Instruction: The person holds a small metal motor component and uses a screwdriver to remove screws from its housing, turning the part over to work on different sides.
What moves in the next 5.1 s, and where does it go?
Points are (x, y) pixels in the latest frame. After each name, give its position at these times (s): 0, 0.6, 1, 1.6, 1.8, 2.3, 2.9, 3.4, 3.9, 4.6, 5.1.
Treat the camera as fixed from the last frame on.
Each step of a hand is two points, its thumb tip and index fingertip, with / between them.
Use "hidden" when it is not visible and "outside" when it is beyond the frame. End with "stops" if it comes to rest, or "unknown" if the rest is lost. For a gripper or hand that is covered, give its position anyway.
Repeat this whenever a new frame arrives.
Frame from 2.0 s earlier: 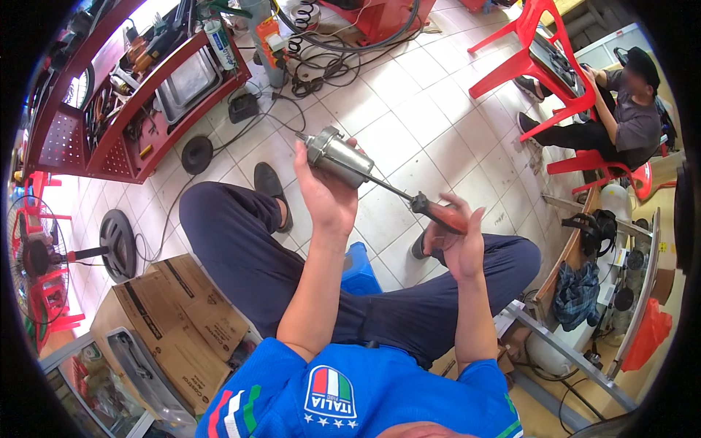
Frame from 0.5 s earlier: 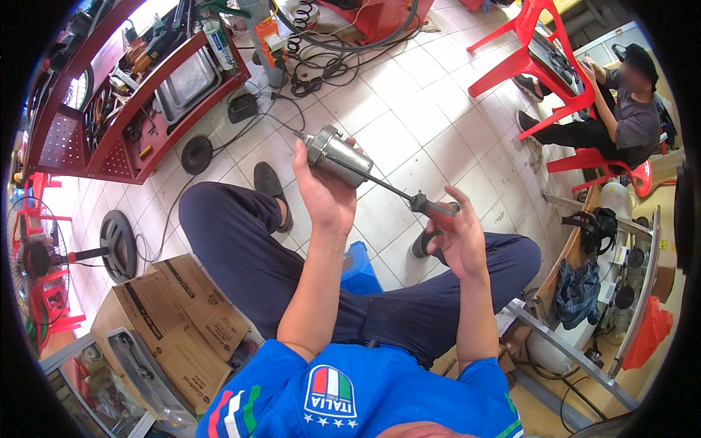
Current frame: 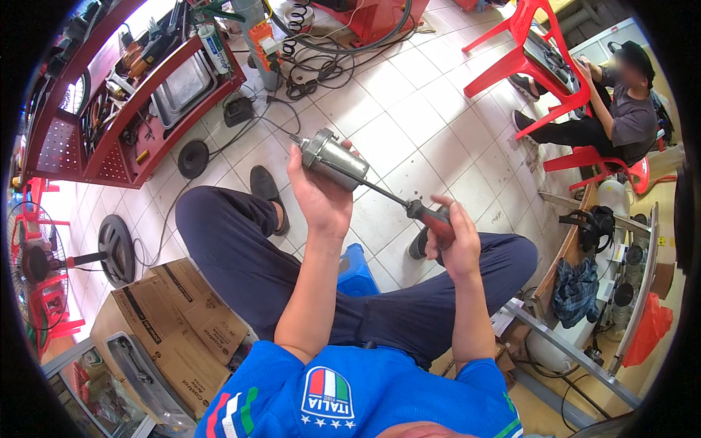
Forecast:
small gray metal starter motor: (334, 160) (333, 160) (331, 160) (332, 164) (330, 167) (328, 168) (331, 169) (336, 169) (339, 171) (348, 171) (335, 166)
left hand: (291, 149)/(330, 135) (290, 149)/(327, 135) (289, 148)/(326, 133) (282, 153)/(323, 138) (277, 155)/(324, 135) (280, 156)/(313, 146) (283, 155)/(325, 136) (295, 151)/(323, 142) (305, 152)/(330, 143) (316, 151)/(341, 146) (301, 149)/(336, 138)
right hand: (449, 212)/(434, 199) (441, 218)/(438, 194) (440, 219)/(440, 193) (430, 229)/(426, 215) (433, 230)/(427, 218) (444, 217)/(435, 211) (442, 215)/(434, 209) (404, 238)/(414, 223) (396, 242)/(412, 221) (402, 241)/(406, 228) (412, 241)/(412, 227)

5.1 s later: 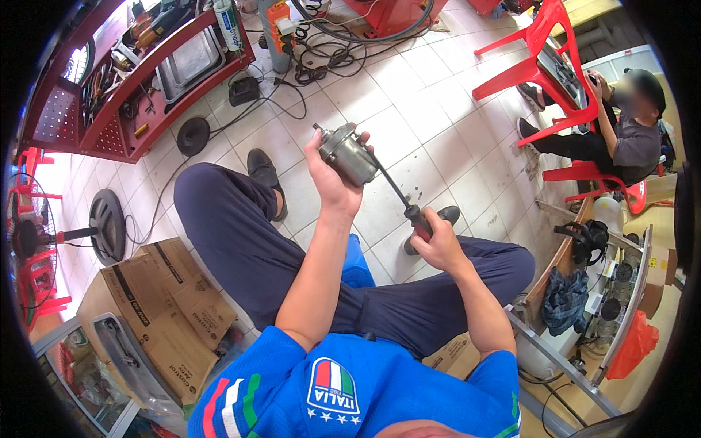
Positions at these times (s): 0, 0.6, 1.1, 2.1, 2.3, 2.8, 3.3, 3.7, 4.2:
small gray metal starter motor: (347, 154) (348, 155) (348, 155) (346, 155) (358, 157) (403, 171) (438, 168) (405, 185) (392, 180)
long screwdriver with red and black handle: (401, 197) (381, 208) (380, 210) (405, 234) (454, 214) (443, 185) (487, 189) (455, 187) (432, 181)
right hand: (415, 237)/(417, 223) (407, 248)/(408, 235) (402, 247)/(406, 227) (398, 243)/(408, 238) (412, 211)/(410, 210) (393, 197)/(416, 172) (451, 191)/(441, 180) (429, 197)/(417, 198) (420, 185)/(402, 206)

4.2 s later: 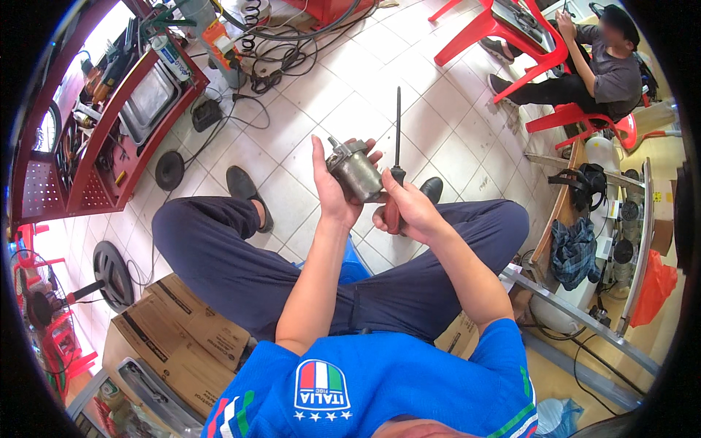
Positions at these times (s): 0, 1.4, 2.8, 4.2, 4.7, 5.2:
small gray metal starter motor: (355, 171) (331, 164) (343, 165) (337, 161) stops
long screwdriver with red and black handle: (398, 162) (382, 203) (360, 221) (377, 190) (379, 186) (383, 187)
left hand: (308, 142)/(357, 143) (277, 143)/(325, 137) (325, 139)/(344, 137) (314, 141)/(335, 133) stops
right hand: (385, 169)/(373, 194) (395, 246)/(398, 223) (364, 277)/(367, 244) (396, 236)/(396, 224) (397, 217)/(403, 210) (403, 233)/(407, 211)

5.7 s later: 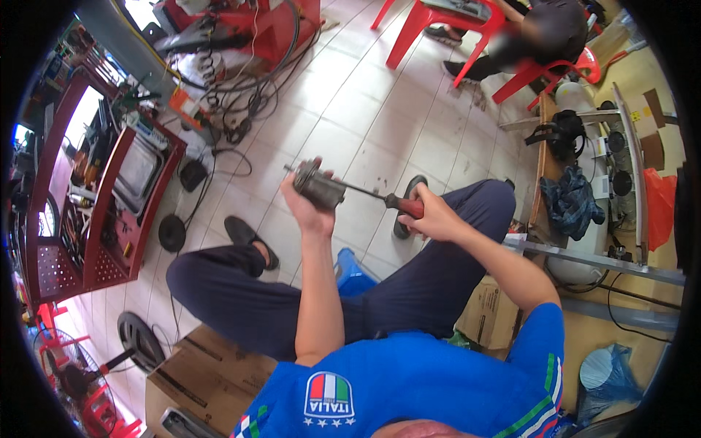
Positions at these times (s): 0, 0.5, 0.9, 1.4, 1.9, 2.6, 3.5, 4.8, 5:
small gray metal starter motor: (318, 186) (315, 186) (303, 187) (276, 184) (266, 129) (289, 121) (293, 111) (296, 101) (297, 99)
long screwdriver with red and black handle: (375, 195) (369, 201) (356, 195) (333, 190) (324, 168) (341, 165) (332, 170) (401, 129) (392, 105)
left hand: (290, 175)/(309, 163) (290, 173)/(303, 163) (276, 177)/(292, 165) (245, 175)/(263, 159) (240, 96)/(255, 94) (269, 94)/(282, 94) (258, 81)/(288, 85) (268, 64)/(299, 74) (260, 65)/(298, 74)
right hand: (403, 221)/(408, 208) (392, 238)/(401, 229) (387, 228)/(393, 214) (373, 225)/(368, 209) (353, 223)/(346, 208) (354, 212)/(355, 198) (346, 217)/(345, 207) (382, 154)/(386, 168) (368, 124)/(371, 145)

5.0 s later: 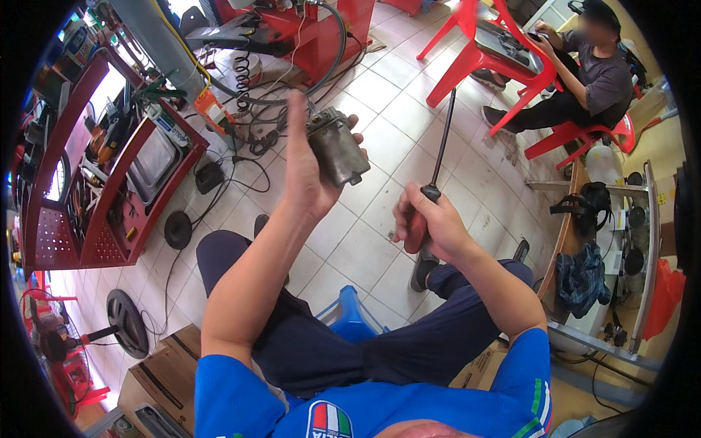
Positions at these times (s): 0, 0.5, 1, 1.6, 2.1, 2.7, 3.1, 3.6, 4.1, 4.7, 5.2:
small gray metal starter motor: (336, 148) (330, 155) (340, 156) (337, 155) (345, 166) (334, 162) (341, 160) (329, 158) (334, 158) (326, 148) (316, 139)
long screwdriver with red and black handle: (436, 175) (382, 216) (385, 215) (376, 216) (373, 229) (366, 226) (372, 222) (368, 222) (368, 223) (401, 188) (378, 206)
left hand: (302, 100)/(342, 116) (314, 118)/(339, 124) (325, 117)/(349, 124) (337, 125)/(331, 125) (351, 135)/(342, 133) (335, 129)/(331, 130) (348, 131)/(335, 126) (338, 126)/(342, 127) (350, 139)/(339, 128) (324, 114)/(334, 110) (297, 102)/(326, 98)
right hand: (406, 191)/(404, 213) (375, 243)/(381, 255) (377, 244)/(382, 254) (377, 258)/(373, 248) (365, 271)/(361, 269) (366, 262)/(364, 261) (369, 259)/(365, 262) (371, 254)/(365, 255) (371, 264)/(365, 266) (396, 228)/(388, 221) (393, 237)/(386, 251)

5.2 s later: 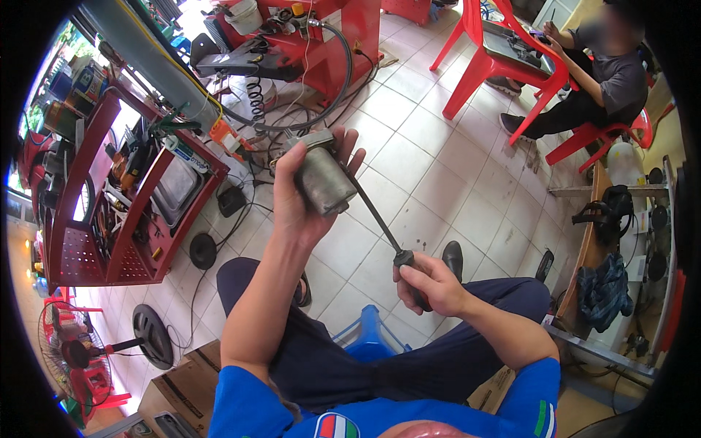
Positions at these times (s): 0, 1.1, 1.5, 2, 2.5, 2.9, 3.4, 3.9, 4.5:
long screwdriver with red and black handle: (389, 235) (386, 235) (389, 234) (384, 230) (387, 228) (382, 233) (393, 221) stops
left hand: (298, 141)/(329, 132) (300, 149)/(335, 137) (316, 154)/(334, 137) (326, 161)/(330, 139) (323, 156)/(337, 142) (315, 152)/(337, 142) (302, 142)/(317, 140) (317, 144)/(330, 147) (324, 144)/(338, 146)
right hand: (403, 267)/(397, 279) (401, 262)/(394, 278) (399, 264)/(397, 275) (393, 266)/(388, 261) (395, 264)/(399, 250) (399, 260)/(386, 266) (408, 250)/(392, 254) stops

